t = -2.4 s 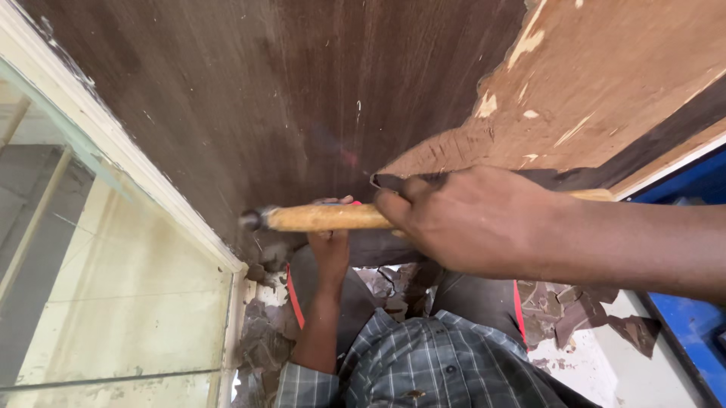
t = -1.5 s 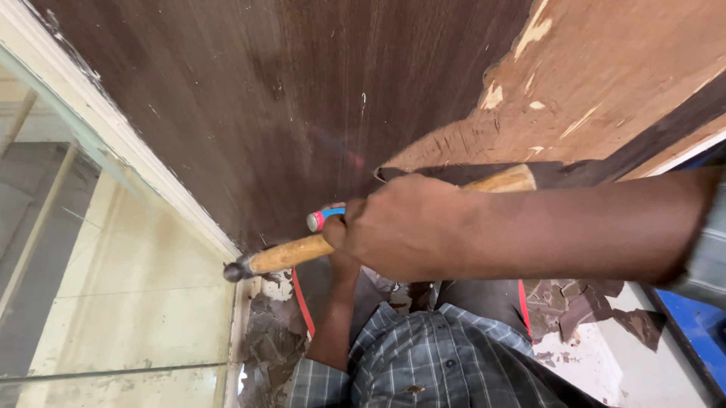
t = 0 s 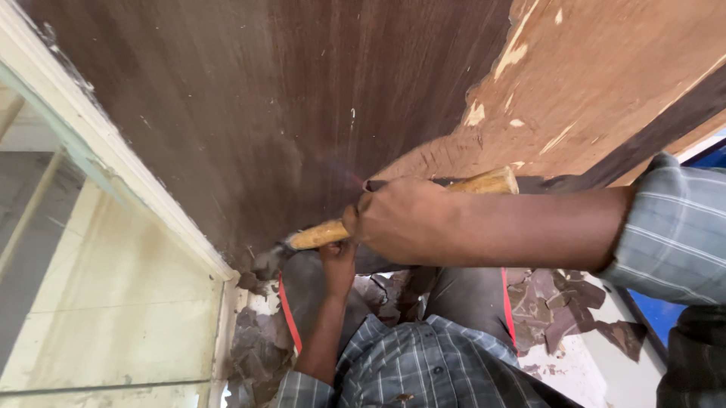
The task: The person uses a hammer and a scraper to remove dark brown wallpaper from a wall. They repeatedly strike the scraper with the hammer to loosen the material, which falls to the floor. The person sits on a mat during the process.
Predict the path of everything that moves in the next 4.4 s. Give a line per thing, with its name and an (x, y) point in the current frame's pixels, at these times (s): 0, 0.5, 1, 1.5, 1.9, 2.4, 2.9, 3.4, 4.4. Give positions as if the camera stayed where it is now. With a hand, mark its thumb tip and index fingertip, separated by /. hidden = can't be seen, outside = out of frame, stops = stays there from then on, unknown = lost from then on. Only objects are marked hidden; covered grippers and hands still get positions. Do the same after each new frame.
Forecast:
ball-peen hammer with wooden handle: (352, 224) (345, 235) (353, 245) (349, 248) (346, 252) (338, 250) (340, 266) (356, 249) (563, 178)
scraper with blue and pink handle: hidden (333, 225) (339, 237) (335, 243) (328, 249) (330, 248) (332, 246) (351, 236) (420, 198)
left hand: (357, 229)/(346, 219) (351, 231)/(344, 221) (349, 243)/(346, 230) (354, 248)/(349, 236) (356, 247)/(343, 237) (360, 252)/(349, 242) (365, 248)/(361, 241) (377, 258)/(371, 246) (439, 219)/(464, 185)
right hand: (373, 230)/(363, 208) (374, 240)/(358, 217) (369, 251)/(360, 230) (369, 255)/(356, 232) (362, 263)/(350, 243) (351, 267)/(342, 250) (359, 276)/(349, 263) (365, 265)/(361, 254) (549, 220)/(537, 201)

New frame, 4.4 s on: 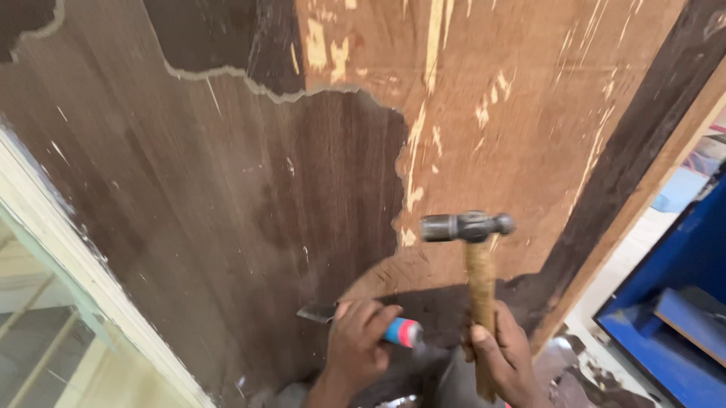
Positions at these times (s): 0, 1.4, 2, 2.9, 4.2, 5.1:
ball-peen hammer with wooden handle: (480, 289) (581, 260) (561, 206) (608, 193) hidden (631, 266)
scraper with blue and pink handle: (365, 324) (557, 126) (560, 107) (536, 106) (518, 143) (560, 134)
left hand: (387, 341)/(396, 308) (593, 151)/(614, 118) (604, 126)/(614, 93) (573, 118)/(594, 85) (568, 161)/(580, 137) (593, 157)/(618, 130)
right hand: (477, 327)/(469, 311) (509, 272)/(507, 257) (522, 246)/(523, 232) (574, 252)/(568, 234) (527, 259)/(526, 249) (567, 291)/(565, 261)

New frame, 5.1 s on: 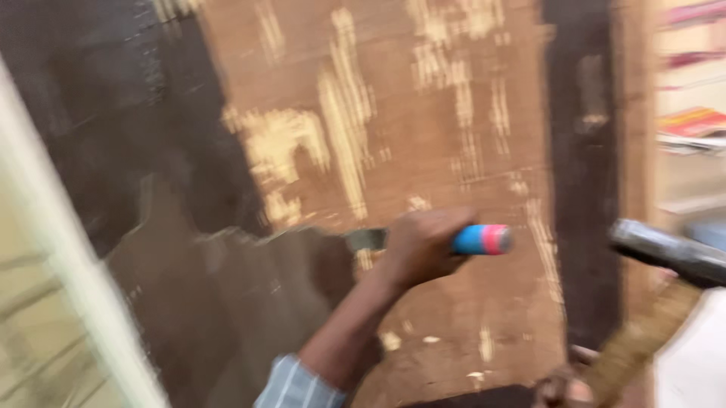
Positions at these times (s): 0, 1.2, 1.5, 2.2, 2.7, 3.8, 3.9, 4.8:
ball-peen hammer with wooden handle: (647, 334) (561, 271) (552, 262) (582, 259) (547, 262) (538, 250) (548, 247) (525, 237)
scraper with blue and pink handle: (437, 239) (431, 223) (425, 217) (399, 222) (425, 198) (409, 165) (409, 168) (410, 174)
left hand: (475, 248)/(472, 227) (466, 224)/(459, 206) (461, 218)/(454, 199) (432, 222)/(428, 206) (466, 221)/(462, 182) (452, 188)/(435, 150) (452, 190)/(435, 151) (452, 195)/(438, 157)
right hand: (578, 372)/(581, 339) (533, 328)/(542, 311) (532, 321)/(543, 295) (555, 323)/(606, 273) (534, 330)/(573, 274) (531, 322)/(563, 264) (538, 322)/(575, 262) (528, 316)/(553, 250)

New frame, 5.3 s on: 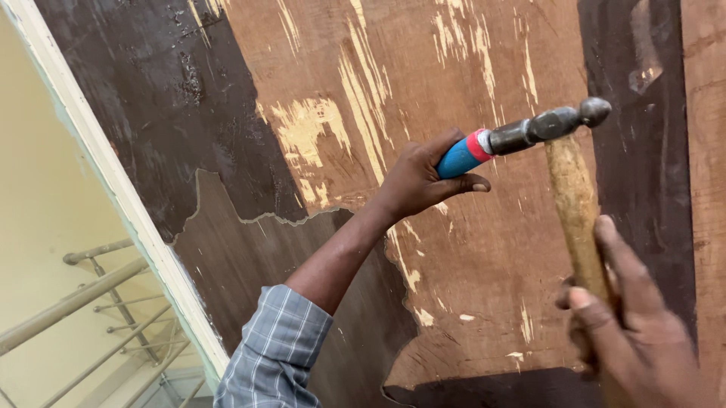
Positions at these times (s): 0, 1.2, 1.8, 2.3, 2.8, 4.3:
ball-peen hammer with wooden handle: (579, 221) (685, 258) (619, 248) (553, 237) (568, 233) (681, 249)
scraper with blue and pink handle: (442, 167) (436, 180) (434, 167) (430, 171) (438, 178) (424, 173)
left hand: (484, 189)/(473, 152) (476, 207)/(460, 171) (474, 189)/(459, 150) (474, 190)/(465, 152) (481, 201)/(468, 162) (467, 197)/(448, 157)
right hand: (577, 306)/(609, 240) (631, 317)/(699, 254) (590, 325)/(646, 259) (557, 307)/(590, 248) (575, 306)/(617, 236) (623, 321)/(670, 273)

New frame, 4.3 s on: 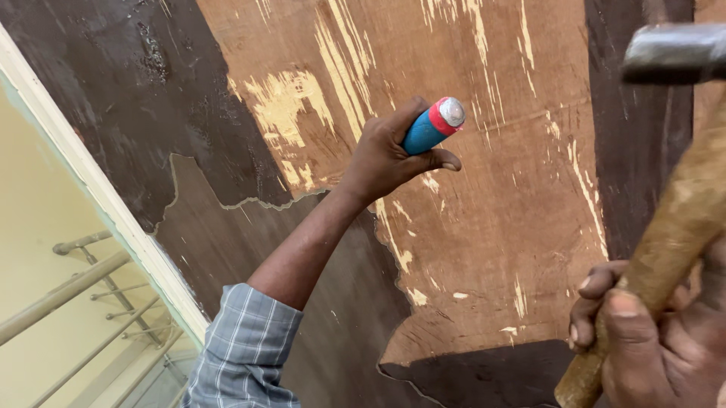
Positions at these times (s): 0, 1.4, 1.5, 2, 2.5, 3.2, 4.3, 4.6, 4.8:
ball-peen hammer with wooden handle: (686, 215) (678, 219) (669, 207) (638, 218) (642, 210) (540, 218) (605, 208) (590, 200) (674, 265)
scraper with blue and pink handle: (412, 142) (411, 151) (410, 151) (416, 151) (414, 143) (394, 146) (414, 137) (369, 147) (377, 141)
left hand: (459, 166)/(438, 123) (456, 179)/(433, 137) (456, 179)/(434, 141) (457, 180)/(438, 140) (456, 172)/(436, 134) (432, 169)/(419, 128) (454, 164)/(434, 127) (411, 168)/(387, 132) (424, 169)/(398, 128)
right hand: (622, 291)/(672, 240) (616, 287)/(670, 232) (607, 292)/(689, 218) (570, 287)/(583, 258) (575, 281)/(599, 250) (547, 288)/(567, 220) (546, 278)/(613, 212) (560, 278)/(582, 228) (628, 295)/(606, 294)

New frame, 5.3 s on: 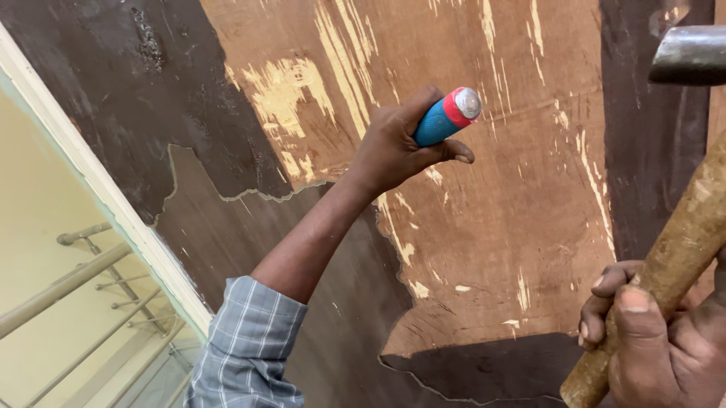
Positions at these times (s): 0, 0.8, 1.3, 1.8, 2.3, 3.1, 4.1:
ball-peen hammer with wooden handle: (694, 227) (623, 194) (594, 209) (622, 213) (626, 191) (646, 181) (540, 201)
scraper with blue and pink handle: (424, 133) (405, 130) (395, 139) (398, 142) (401, 139) (406, 135) (416, 132)
left hand: (467, 154)/(447, 118) (446, 147)/(431, 110) (443, 161)/(421, 125) (445, 166)/(424, 128) (443, 164)/(423, 127) (448, 158)/(423, 122) (454, 160)/(436, 120)
right hand: (635, 285)/(629, 269) (579, 284)/(650, 211) (562, 292)/(628, 225) (542, 295)/(611, 238) (549, 270)/(574, 241) (572, 270)/(645, 201) (539, 281)/(568, 204)

